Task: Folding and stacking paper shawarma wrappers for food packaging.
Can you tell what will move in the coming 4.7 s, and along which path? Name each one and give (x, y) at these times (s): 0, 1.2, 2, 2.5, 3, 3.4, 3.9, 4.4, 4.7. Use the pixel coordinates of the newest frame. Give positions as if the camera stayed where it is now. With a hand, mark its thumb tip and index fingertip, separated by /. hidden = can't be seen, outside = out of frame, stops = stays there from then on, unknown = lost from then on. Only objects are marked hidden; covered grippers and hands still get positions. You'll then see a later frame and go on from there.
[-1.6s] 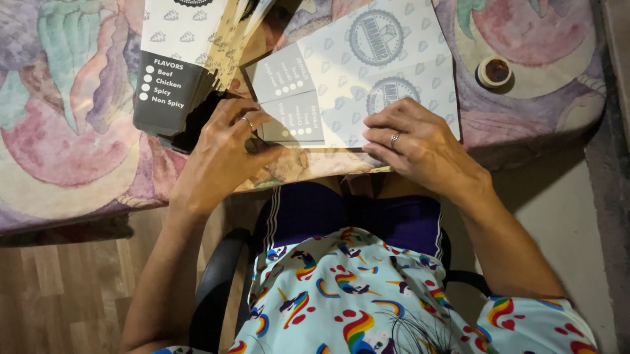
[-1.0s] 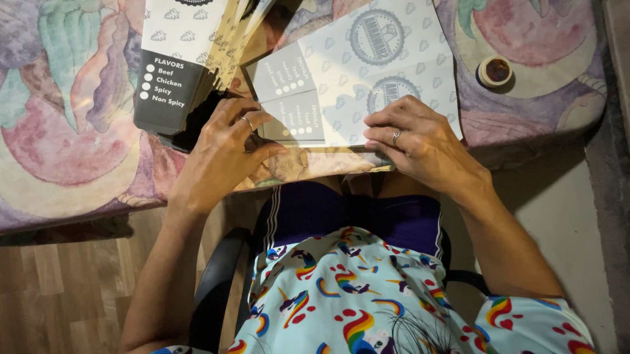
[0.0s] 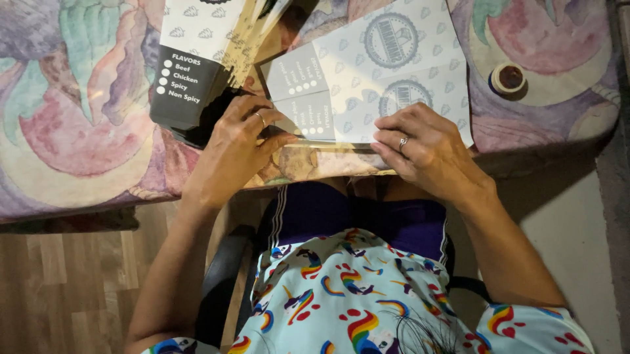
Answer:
left hand: (292, 137)/(285, 119) (298, 137)/(281, 117) (297, 138)/(288, 131) (291, 135)/(286, 137) (288, 132)/(285, 136) (288, 130)/(278, 136) (288, 125)/(278, 129) (286, 124)/(275, 128) (292, 125)/(308, 135)
right hand: (370, 142)/(373, 134) (372, 139)/(371, 136) (372, 138)/(373, 138) (355, 145)/(359, 143) (350, 137)/(353, 142) (350, 133)/(355, 139) (350, 131)/(353, 130) stops

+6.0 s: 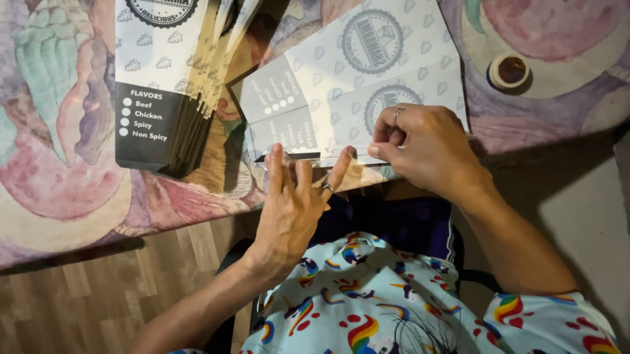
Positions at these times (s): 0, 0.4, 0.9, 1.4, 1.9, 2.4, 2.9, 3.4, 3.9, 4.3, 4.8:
left hand: (326, 207)/(350, 150) (318, 206)/(348, 153) (319, 209)/(357, 150) (297, 177)/(364, 154) (294, 174)/(361, 155) (292, 174)/(363, 157) (288, 169)/(364, 155) (294, 172)/(366, 154) (293, 173)/(363, 150) (300, 174)/(361, 147) (301, 172)/(362, 143)
right hand: (374, 153)/(380, 148) (394, 146)/(400, 147) (397, 150)/(400, 143) (411, 143)/(425, 144) (417, 146)/(437, 141) (424, 144)/(438, 141) (434, 145)/(459, 129) (481, 91)/(521, 69) (373, 169)/(384, 157) (364, 169)/(374, 159) (365, 166)/(373, 154)

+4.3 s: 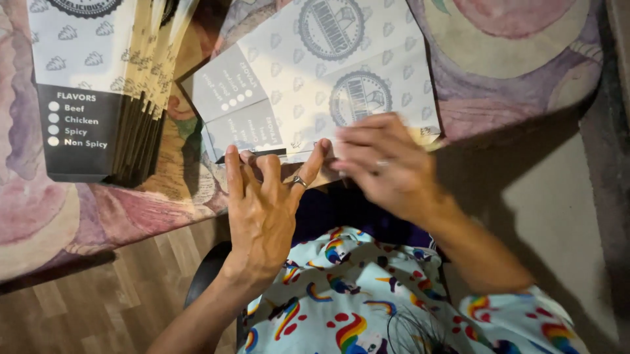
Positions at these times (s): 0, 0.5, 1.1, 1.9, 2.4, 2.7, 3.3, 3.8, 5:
small round white jar: hidden hidden hidden (293, 163) (266, 153) (268, 152) hidden hidden (186, 166)
printed paper shawarma wrapper: (323, 80) (323, 78) (316, 77) (308, 81) stops
left hand: (265, 175)/(326, 142) (265, 172)/(327, 138) (269, 177)/(326, 139) (292, 187)/(272, 149) (297, 189)/(275, 151) (308, 190)/(275, 149) (246, 160)/(240, 150) (228, 170)/(227, 154) (198, 171)/(191, 160)
right hand: (330, 165)/(339, 154) (331, 161)/(337, 148) (391, 148)/(397, 148) (273, 171)/(276, 158) (258, 164)/(251, 113) (316, 169)/(314, 146) (322, 162)/(315, 145) (323, 163)/(315, 149) (319, 160)/(312, 145)

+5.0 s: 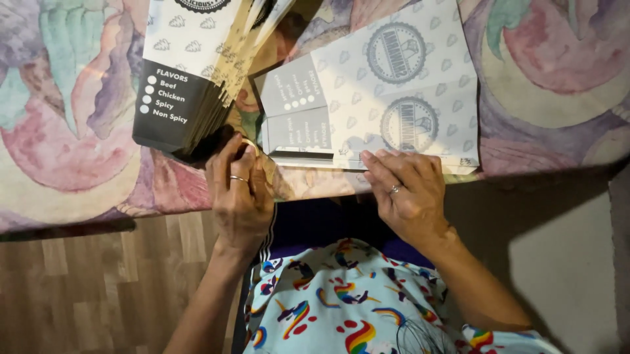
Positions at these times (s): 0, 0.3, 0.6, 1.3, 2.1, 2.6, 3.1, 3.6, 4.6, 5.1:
printed paper shawarma wrapper: (374, 98) (373, 100) (372, 101) (372, 103) (506, 65) (376, 92) (378, 93) (376, 92) (381, 118) (382, 120)
left hand: (257, 158)/(252, 148) (255, 166)/(263, 154) (284, 159)/(287, 155) (276, 141)/(278, 147) (351, 196)/(340, 168) (354, 186)/(339, 147) (357, 179)/(343, 141) (358, 180)/(343, 141) (316, 142)/(317, 137) (310, 133)/(313, 138)
right hand: (366, 169)/(363, 155) (378, 158)/(364, 156) (379, 157)/(370, 159) (361, 159)/(374, 161) (540, 86)/(527, 97) (365, 149)/(377, 160) (365, 25)/(363, 15) (359, 23)/(361, 24) (354, 147)/(359, 144) (421, 159)/(418, 160)

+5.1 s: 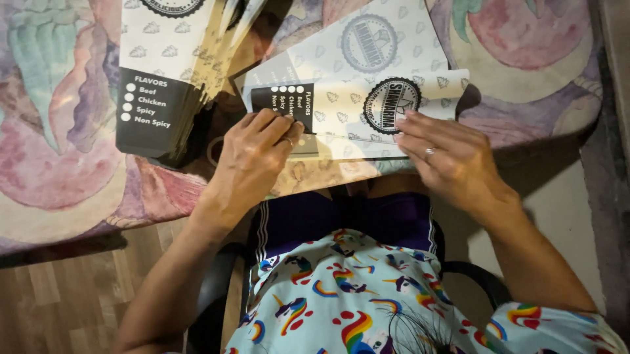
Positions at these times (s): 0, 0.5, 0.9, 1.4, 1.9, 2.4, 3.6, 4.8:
small round white jar: (220, 150) (220, 150) (220, 150) (220, 150) (220, 150) (220, 150) (203, 148) (419, 69)
left hand: (292, 127)/(296, 131) (291, 129)/(297, 134) (286, 130)/(296, 130) (289, 131)/(301, 130) (308, 127)/(301, 129) (299, 131)/(320, 123) (337, 176)/(358, 148) (339, 177)/(362, 124)
right hand: (401, 142)/(398, 143) (408, 146)/(414, 136) (400, 141)/(401, 129) (420, 145)/(419, 142) (429, 146)/(424, 142) (427, 148)/(428, 144) (218, 161)/(212, 152) (417, 89)/(417, 71)

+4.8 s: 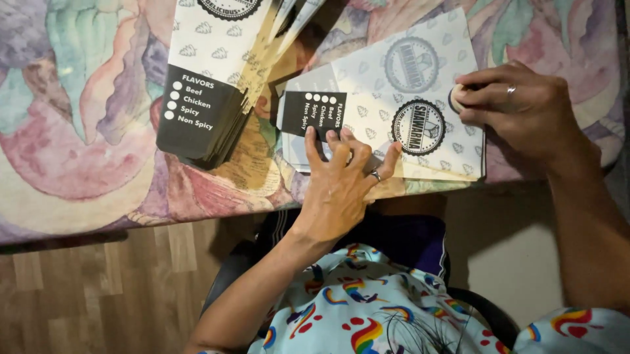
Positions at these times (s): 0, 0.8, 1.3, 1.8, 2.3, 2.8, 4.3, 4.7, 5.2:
small round white jar: (462, 98) (475, 98) (282, 112) (454, 98) hidden hidden hidden (520, 97) (538, 106)
printed paper shawarma wrapper: (387, 125) (387, 126) (390, 132) (386, 127) (385, 138) (381, 127) (396, 133) (388, 127) (389, 125)
left hand: (365, 194)/(399, 146) (361, 195)/(397, 147) (362, 187)/(388, 161) (362, 193)/(398, 146) (347, 172)/(391, 150) (361, 198)/(398, 145) (362, 188)/(379, 167) (400, 219)/(404, 144) (358, 161)/(403, 142)
right hand: (456, 117)/(461, 100) (463, 113)/(467, 98) (294, 115)/(272, 115) (446, 118)/(451, 96) (336, 116)/(316, 112) (398, 112)/(389, 98) (291, 115)/(283, 113) (507, 103)/(514, 92) (527, 107)/(536, 91)

